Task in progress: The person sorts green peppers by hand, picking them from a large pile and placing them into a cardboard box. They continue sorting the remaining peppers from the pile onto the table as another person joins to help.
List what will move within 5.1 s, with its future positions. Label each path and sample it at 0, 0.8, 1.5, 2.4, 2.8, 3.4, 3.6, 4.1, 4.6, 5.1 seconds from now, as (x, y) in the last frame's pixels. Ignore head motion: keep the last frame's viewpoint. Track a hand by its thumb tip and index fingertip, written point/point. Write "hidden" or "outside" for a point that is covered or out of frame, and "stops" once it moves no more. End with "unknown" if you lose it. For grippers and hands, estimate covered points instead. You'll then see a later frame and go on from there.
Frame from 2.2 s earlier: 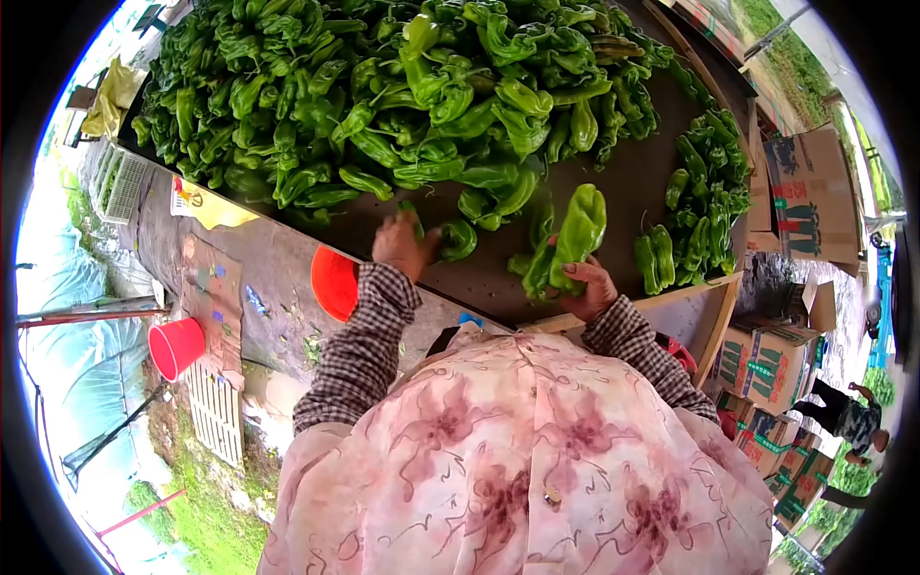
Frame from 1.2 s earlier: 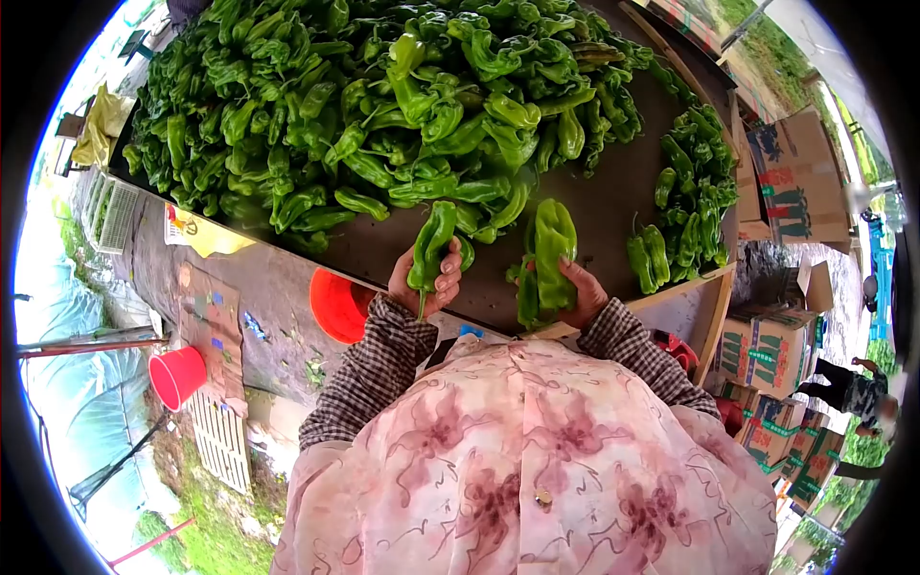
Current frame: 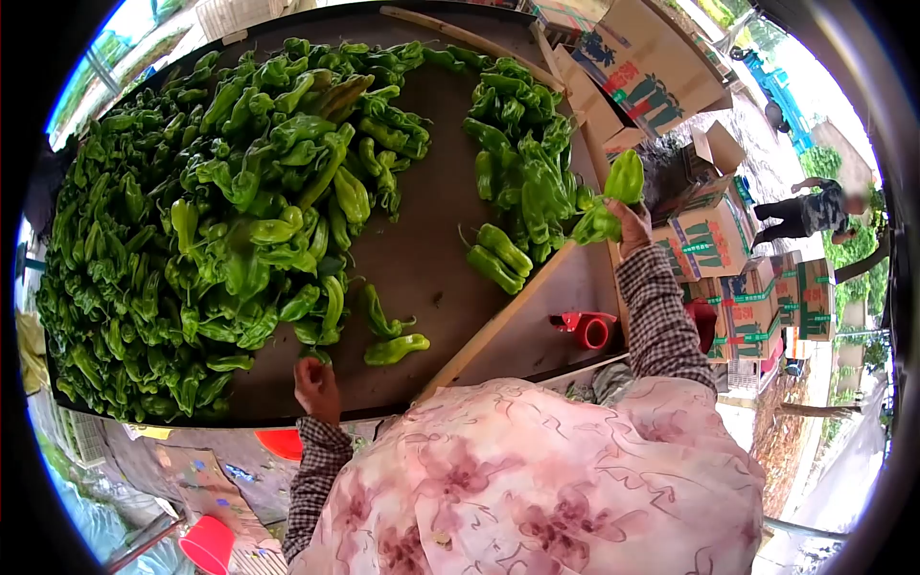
pale green pepper: (397, 349) (397, 349) (397, 349) (336, 367) (304, 385) (288, 380) (270, 419) (269, 451) hidden hidden
bent dark green pepper: (378, 312) (378, 312) (378, 312) (359, 336) (345, 350) (320, 360) (298, 417) (279, 435) hidden hidden
slim light green pepper: hidden hidden hidden hidden hidden hidden hidden (347, 307) (331, 364) (278, 466)
left hand: (325, 364)/(318, 362) (335, 387)/(323, 380) (408, 339)/(376, 305) (338, 389)/(345, 344) (291, 397)/(323, 362) (312, 392)/(304, 366) (306, 422)/(300, 390) (272, 452)/(280, 445) (323, 400)/(325, 388) (268, 460)/(273, 456)
right hand: (611, 197)/(612, 188) (569, 159)/(571, 156) (600, 205)/(586, 173) (573, 208)/(582, 176) (388, 346)/(353, 309) (330, 398)/(314, 357) (332, 438)/(291, 415) (340, 323)/(340, 309) (337, 385)/(342, 373) (328, 339)/(312, 315)

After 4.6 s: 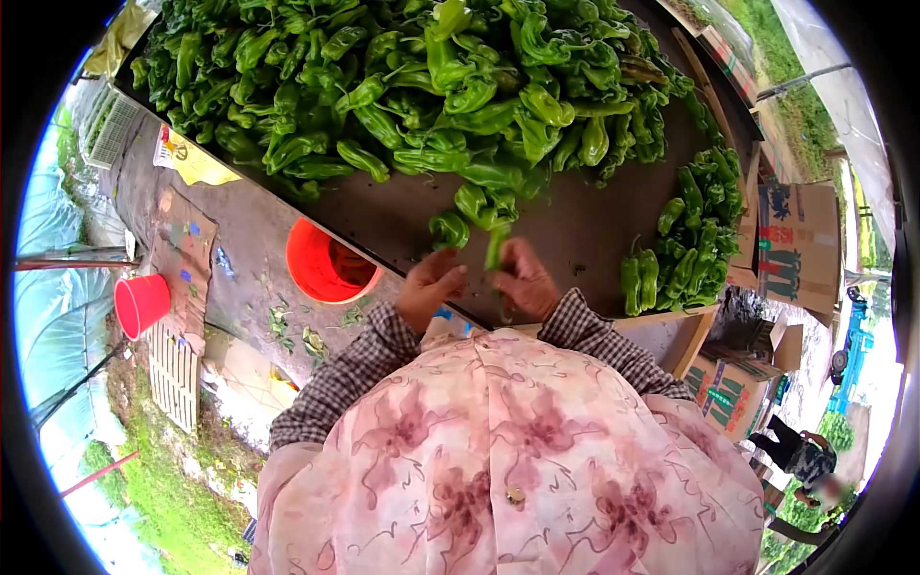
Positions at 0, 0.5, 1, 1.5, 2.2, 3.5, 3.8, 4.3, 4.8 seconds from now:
curled dark green pepper: (448, 230) (448, 230) (448, 230) (446, 219) (487, 241) (483, 255) (484, 249) (488, 247) (491, 245)
slim light green pepper: (497, 246) (312, 288) hidden hidden hidden hidden hidden hidden hidden
handful of short green peppers: (476, 204) (477, 204) (513, 235) (602, 252) (668, 254) hidden hidden hidden hidden
wrinkled green pepper: hidden hidden (494, 191) (494, 191) (494, 191) (564, 253) (588, 249) (682, 256) hidden
left hand: (456, 268)/(461, 260) (308, 276)/(314, 276) (419, 264)/(408, 242) (464, 257)/(462, 222) (488, 251)/(494, 207) (471, 256)/(488, 228) (472, 248)/(486, 225) (472, 264)/(492, 219) (478, 266)/(490, 217)
right hand: (487, 267)/(498, 261) (485, 222)/(491, 191) (515, 256)/(527, 236) (616, 248)/(581, 248) (662, 276)/(676, 263) (577, 278)/(576, 257) (604, 275)/(606, 275) (681, 278)/(682, 271) (649, 267)/(662, 250)

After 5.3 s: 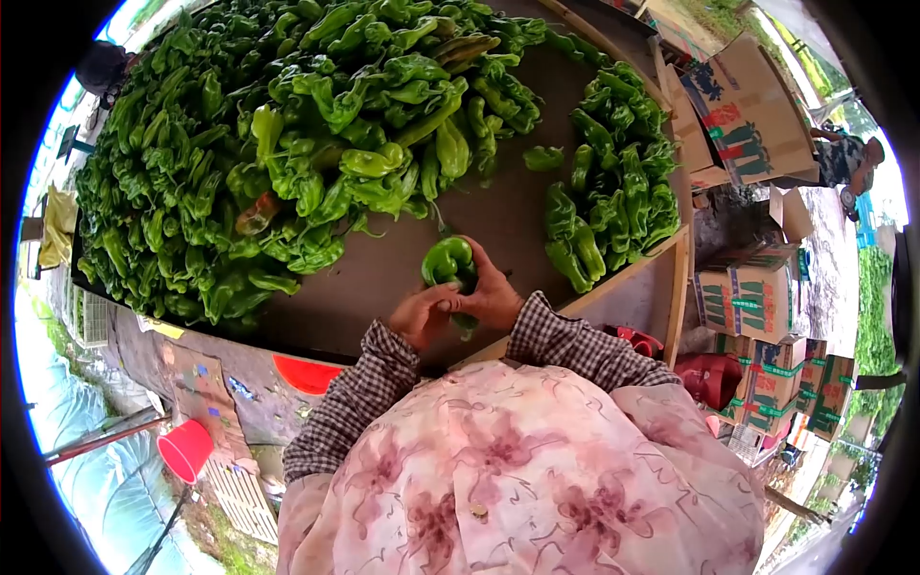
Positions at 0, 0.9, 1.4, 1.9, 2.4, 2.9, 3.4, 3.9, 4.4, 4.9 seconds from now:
curled dark green pepper: (448, 264) (579, 173) hidden hidden hidden hidden hidden hidden hidden hidden
small stubby green pepper: (542, 158) (542, 158) (531, 164) (627, 118) (630, 133) (630, 133) (630, 133) hidden hidden hidden
broad green pepper: hidden hidden hidden (515, 86) (515, 86) (521, 105) (537, 115) (607, 114) hidden hidden
left hand: (456, 287)/(466, 271) (376, 337)/(361, 317) (373, 329)/(361, 318) (375, 330)/(365, 321) stops
right hand: (443, 311)/(453, 237) (590, 193)/(584, 152) (536, 163)/(540, 145) (631, 136)/(634, 109) (498, 91)/(517, 75) (517, 128)/(522, 120) (536, 132)/(531, 123) (629, 116)/(617, 110) (584, 119)/(592, 112) (544, 121)/(540, 121)

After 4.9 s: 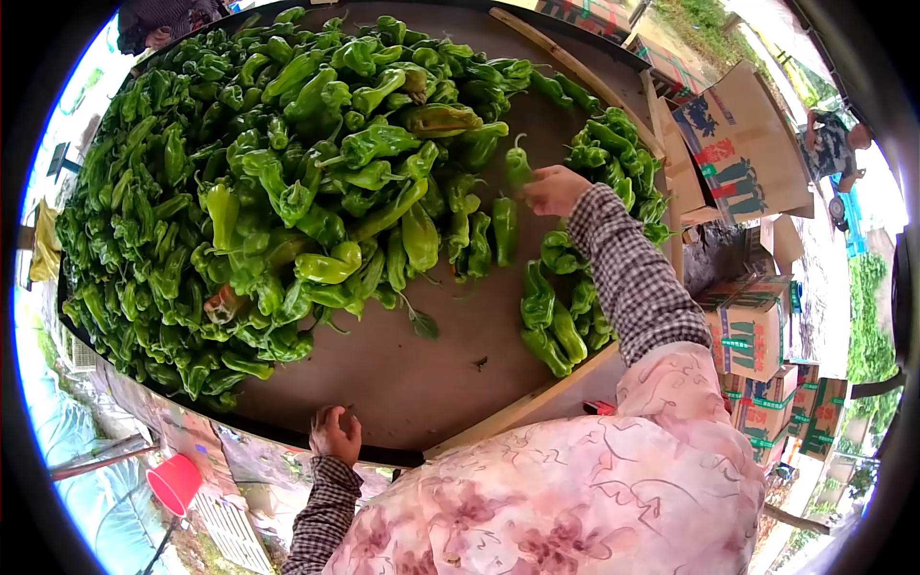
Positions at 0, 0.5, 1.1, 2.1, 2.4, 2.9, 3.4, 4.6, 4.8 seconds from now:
small long-stemmed green pepper: (517, 167) (517, 188) (390, 392) (363, 414) (371, 410) (394, 410) (422, 393) (264, 469) (289, 447)
straight green pepper: (505, 230) (505, 230) (505, 230) (505, 230) (505, 230) (489, 252) (478, 354) (299, 456) (314, 450)
short green pepper: hidden hidden (501, 213) (644, 170) (639, 200) hidden hidden hidden hidden
left hand: (353, 419)/(342, 411) (354, 420)/(342, 411) (403, 389)/(401, 382) (383, 415)/(370, 406) (390, 415)/(381, 408) (412, 415)/(408, 403) (427, 383)/(446, 362) (262, 455)/(261, 453) (291, 440)/(286, 436)
right hand: (525, 195)/(520, 193) (542, 223)/(529, 197) (500, 232)/(516, 194) (637, 185)/(655, 166) (634, 188)/(644, 179) (471, 237)/(489, 230) (446, 356)/(448, 329) (370, 404)/(361, 384) (378, 398)/(372, 382)

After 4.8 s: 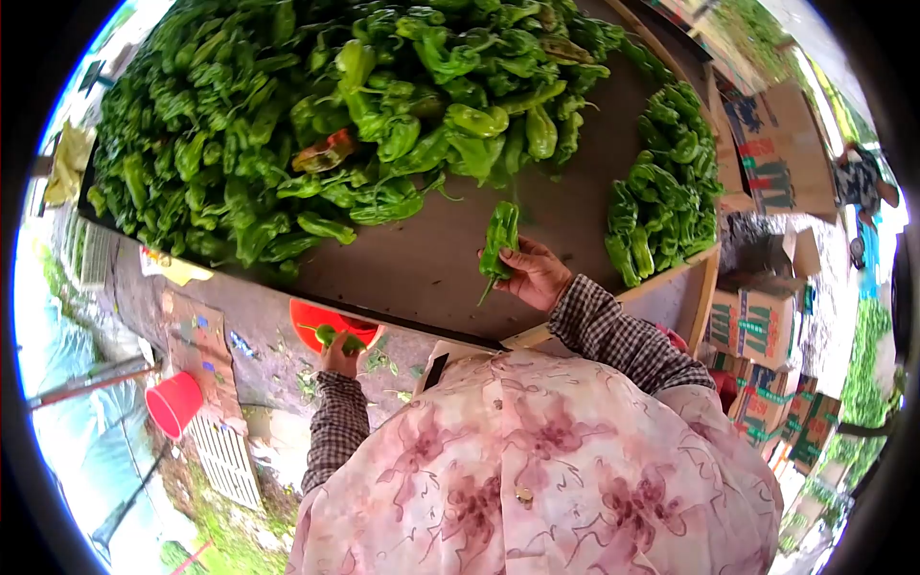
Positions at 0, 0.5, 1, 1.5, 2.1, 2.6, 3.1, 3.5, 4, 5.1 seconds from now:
straight green pepper: (499, 241) (660, 300) (745, 236) (748, 220) (766, 217) hidden hidden hidden hidden hidden
small heap of green peppers: (664, 184) (664, 184) (664, 184) (680, 167) (694, 168) (676, 171) (682, 170) (685, 175) (691, 183) (681, 170)
left hand: (341, 332)/(335, 329) (387, 283)/(369, 264) (661, 224)/(674, 167) (687, 217)/(700, 178) (719, 225)/(724, 184) (724, 224)/(730, 197) (686, 123)/(665, 86) (694, 162)/(679, 127) (722, 195)/(709, 164) (680, 108)/(666, 80)
right hand: (504, 250)/(492, 239) (625, 291)/(623, 294) (701, 235)/(717, 230) (704, 225)/(718, 220) (731, 214)/(734, 217) (726, 237)/(721, 249) (744, 199)/(738, 198) (728, 195)/(730, 189) (732, 216)/(728, 213) (717, 163)/(732, 159)

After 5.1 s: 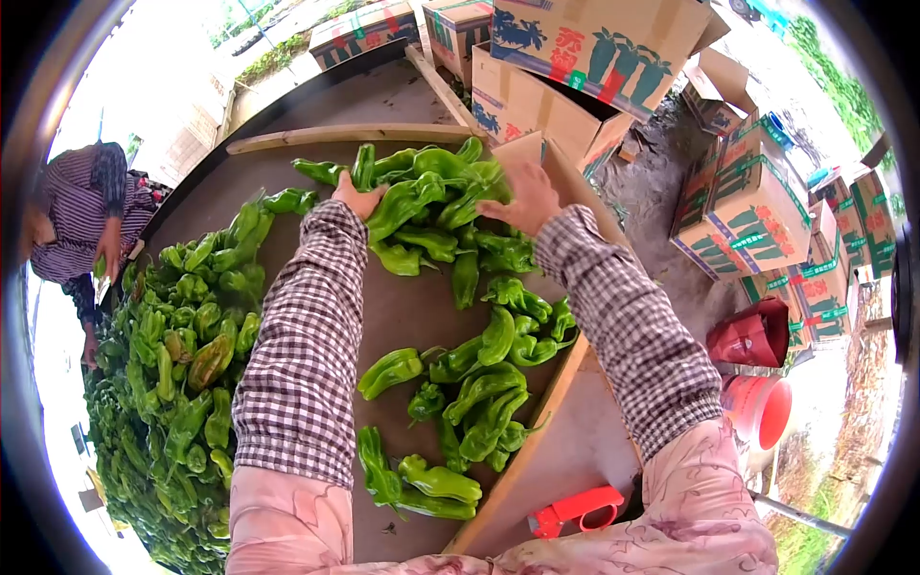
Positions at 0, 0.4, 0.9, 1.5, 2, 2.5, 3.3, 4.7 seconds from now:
small heap of green peppers: (457, 266) (478, 274) (521, 277) (531, 305) (502, 349) stops
light green stemmed pepper: hidden (393, 166) (393, 166) (393, 166) (393, 166) (402, 163) (380, 209) (552, 258)
small tapered green pepper: (319, 171) (319, 171) (319, 171) (319, 171) (319, 171) (319, 171) (346, 178) (519, 203)
crinkled green pepper: (290, 201) (290, 201) (290, 201) (290, 201) (290, 201) (290, 201) (310, 215) (464, 241)
glossy green pepper: hidden (474, 158) (474, 158) (474, 158) (473, 162) (465, 165) (473, 166) (559, 226)
left hand: (383, 188)/(346, 171) (417, 216)/(399, 193) (504, 204)/(482, 167) (554, 213)/(522, 171) (417, 193)/(406, 167) (402, 187)/(379, 171) (363, 232)/(360, 202) (531, 273)/(530, 243)
right hand: (478, 210)/(505, 159) (499, 228)/(505, 179) (580, 222)/(581, 199) (521, 163)/(550, 140) (470, 206)/(468, 168) (478, 209)/(466, 168) (478, 206)/(473, 166) (571, 230)/(572, 218)

